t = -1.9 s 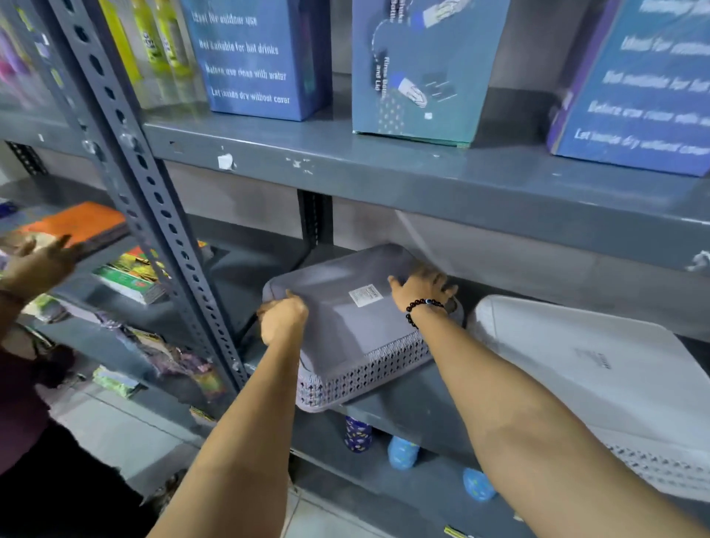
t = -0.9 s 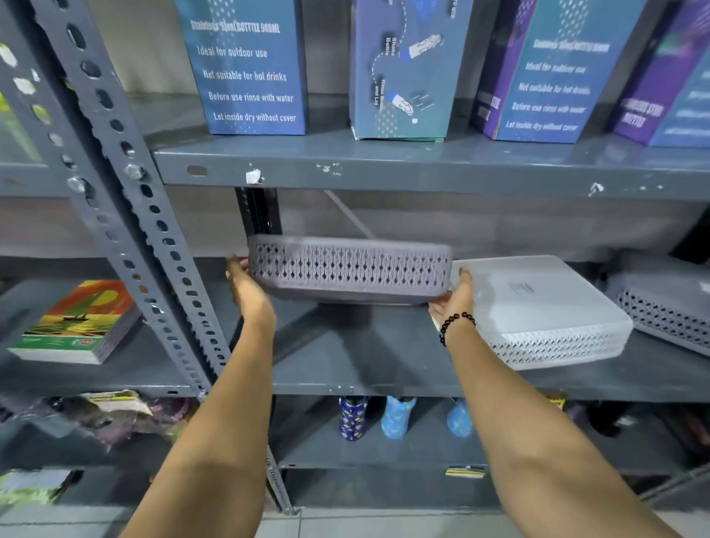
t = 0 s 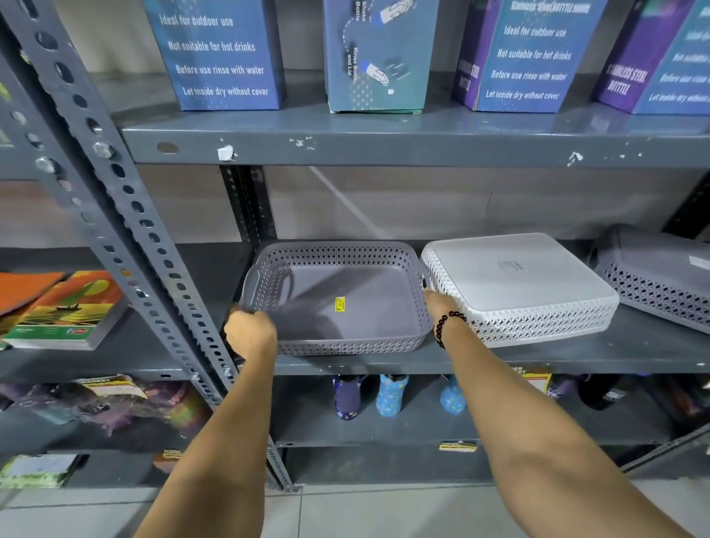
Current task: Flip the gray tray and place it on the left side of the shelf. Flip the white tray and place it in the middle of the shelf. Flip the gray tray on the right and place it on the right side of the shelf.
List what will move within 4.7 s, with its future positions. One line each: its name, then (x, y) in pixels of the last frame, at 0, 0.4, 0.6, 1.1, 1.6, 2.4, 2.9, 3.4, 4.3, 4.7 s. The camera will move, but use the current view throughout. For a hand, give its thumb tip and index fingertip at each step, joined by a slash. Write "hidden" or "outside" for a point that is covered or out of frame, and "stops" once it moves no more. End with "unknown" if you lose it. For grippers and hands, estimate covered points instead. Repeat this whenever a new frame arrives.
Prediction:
white perforated plastic tray: (518, 286) (518, 286) (518, 286) (507, 288) (522, 247) (519, 291) (519, 294) (513, 293) stops
gray perforated plastic tray: (663, 275) (663, 275) (663, 275) (663, 275) (663, 275) (663, 275) (663, 275) (663, 275) outside outside
left hand: (249, 320)/(245, 314) (332, 279)/(321, 264) (405, 266)/(399, 256) (457, 255)/(426, 263) (454, 221)/(443, 229) (436, 284)/(430, 275) (433, 290)/(425, 275) (533, 265)/(517, 255) (640, 234)/(608, 241) (627, 218)/(612, 236)
right hand: (424, 291)/(423, 305) (437, 279)/(426, 284) (482, 265)/(470, 266) (568, 258)/(576, 257) (621, 220)/(596, 231) (598, 282)/(590, 282) (597, 282)/(603, 287) (665, 270)/(653, 267) outside outside

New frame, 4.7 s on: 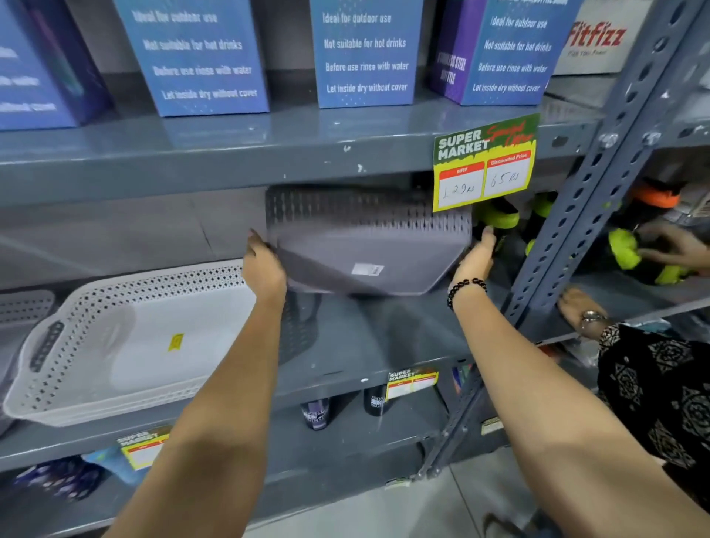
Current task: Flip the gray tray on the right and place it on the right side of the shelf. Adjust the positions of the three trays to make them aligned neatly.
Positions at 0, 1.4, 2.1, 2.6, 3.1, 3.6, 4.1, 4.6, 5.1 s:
white perforated plastic tray: (150, 338) (150, 338) (159, 336) (158, 337) (164, 328) (166, 326) (166, 331) (168, 333) (166, 339)
gray perforated plastic tray: (368, 242) (366, 297) stops
left hand: (245, 235)/(269, 252) (129, 301)/(96, 307) (40, 319)/(49, 333) (36, 331)/(48, 309) (37, 332)/(55, 303) (42, 332)/(59, 298) (40, 338)/(59, 301) (41, 341)/(58, 303) (43, 342)/(56, 308)
right hand: (482, 226)/(467, 240) (317, 284)/(329, 275) (256, 281)/(270, 286) (264, 298)/(272, 275) (272, 296)/(274, 270) (273, 295)/(272, 268) (274, 300)/(275, 273) stops

